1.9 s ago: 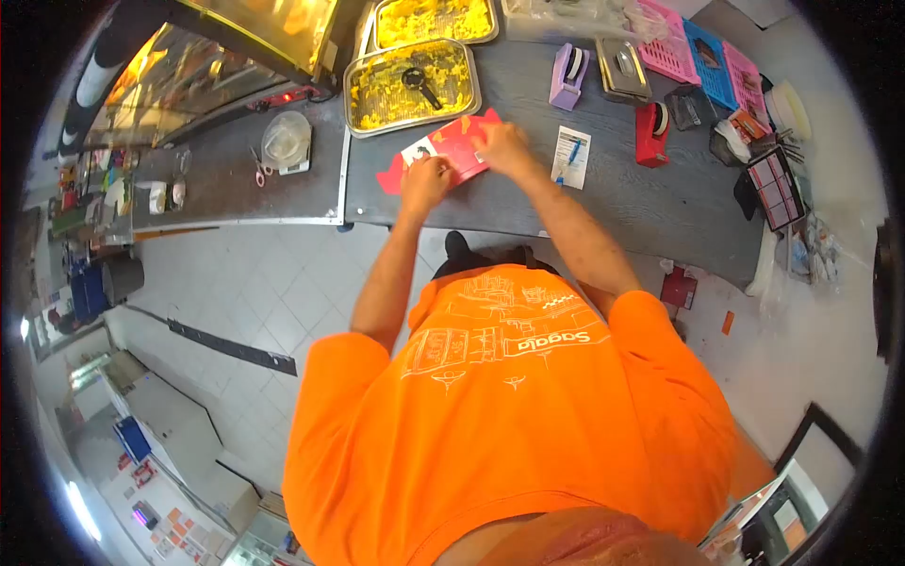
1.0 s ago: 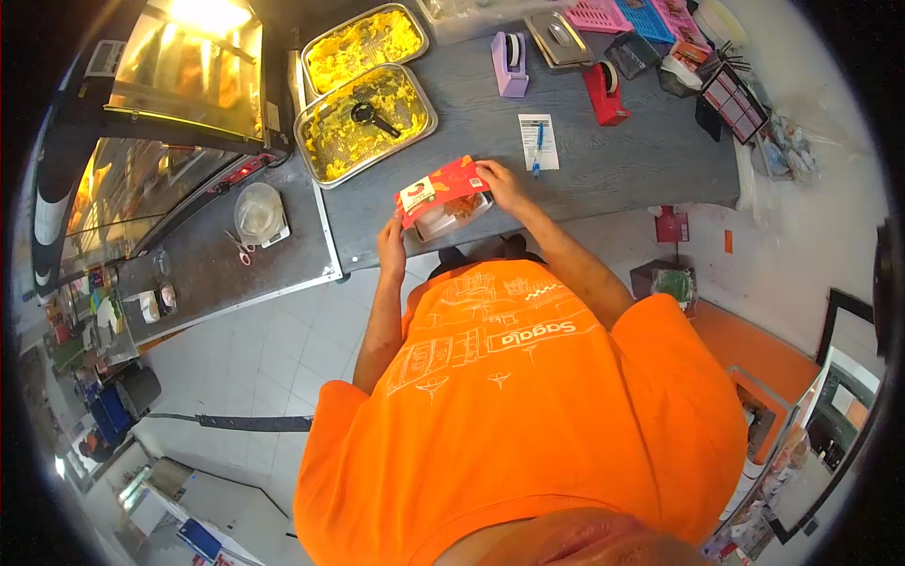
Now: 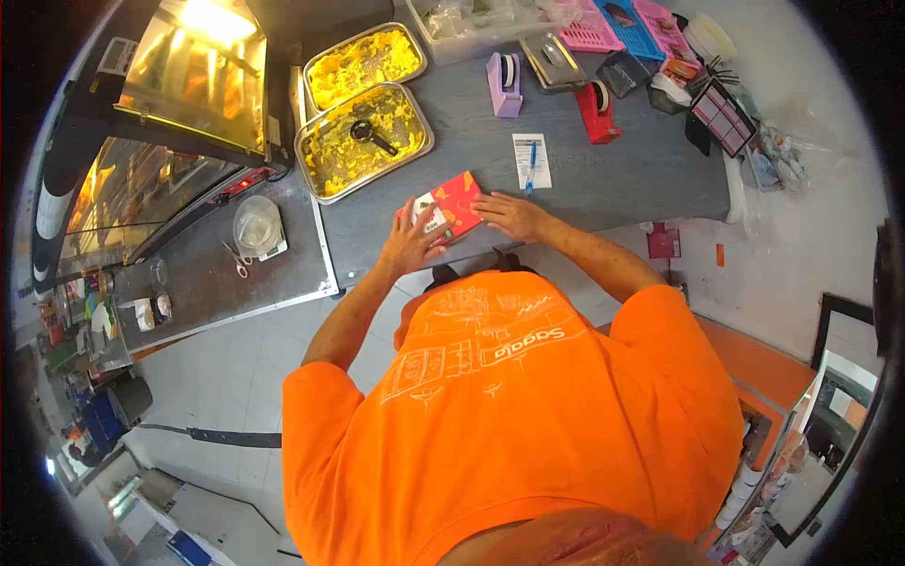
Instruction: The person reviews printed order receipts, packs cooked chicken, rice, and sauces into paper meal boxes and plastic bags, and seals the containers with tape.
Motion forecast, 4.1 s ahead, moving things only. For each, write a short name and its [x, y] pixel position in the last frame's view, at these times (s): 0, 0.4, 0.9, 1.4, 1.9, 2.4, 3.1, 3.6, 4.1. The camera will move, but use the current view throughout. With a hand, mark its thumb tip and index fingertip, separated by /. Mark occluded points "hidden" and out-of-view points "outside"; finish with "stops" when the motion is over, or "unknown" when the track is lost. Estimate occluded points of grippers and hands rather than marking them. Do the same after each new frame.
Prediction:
red paper meal box: [447, 209] [464, 212] [466, 212] [489, 191] [514, 185] [515, 196] [499, 186] [518, 174] [521, 174]
white printed order receipt: [532, 160] [532, 160] [532, 160] [532, 160] [532, 160] [532, 160] [561, 136] [520, 176] [520, 175]
left hand: [441, 252]/[452, 224] [466, 250]/[465, 215] [468, 249]/[467, 214] [497, 228]/[484, 192] [523, 218]/[511, 183] [520, 221]/[496, 184] [495, 186]/[476, 174] [527, 200]/[516, 178] [530, 194]/[519, 174]
right hand: [493, 218]/[482, 208] [516, 78]/[512, 90] [612, 117]/[610, 126] [614, 142]/[620, 138] [614, 143]/[611, 147] [530, 206]/[543, 212] [570, 141]/[577, 137] [574, 143]/[580, 140] [621, 138]/[619, 140]

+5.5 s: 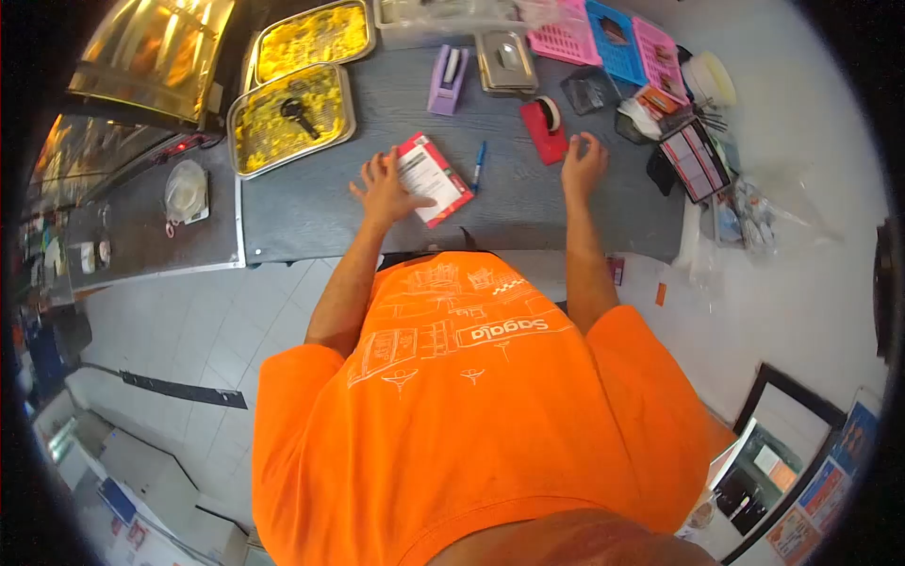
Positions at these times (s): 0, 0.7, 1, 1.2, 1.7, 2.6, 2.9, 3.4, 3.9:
red paper meal box: [428, 181] [422, 181] [421, 181] [424, 180] [405, 182] [426, 179] [431, 183] stops
small clear plastic bag: hidden hidden hidden hidden hidden [644, 99] [430, 114] [421, 151] [435, 177]
left hand: [430, 207]/[395, 150] [438, 214]/[412, 177] [438, 215]/[409, 178] [435, 216]/[409, 178] [444, 200]/[413, 152] [442, 207]/[423, 161] [416, 184]/[411, 173] [414, 186]/[416, 176] [431, 191]/[437, 153]
right hand: [564, 137]/[574, 135] [575, 162]/[579, 162] [449, 199]/[457, 201] [457, 206]/[473, 196] [508, 179]/[515, 173] [623, 121]/[623, 108] [450, 133]/[441, 122] [427, 148]/[426, 142] [487, 161]/[491, 144]

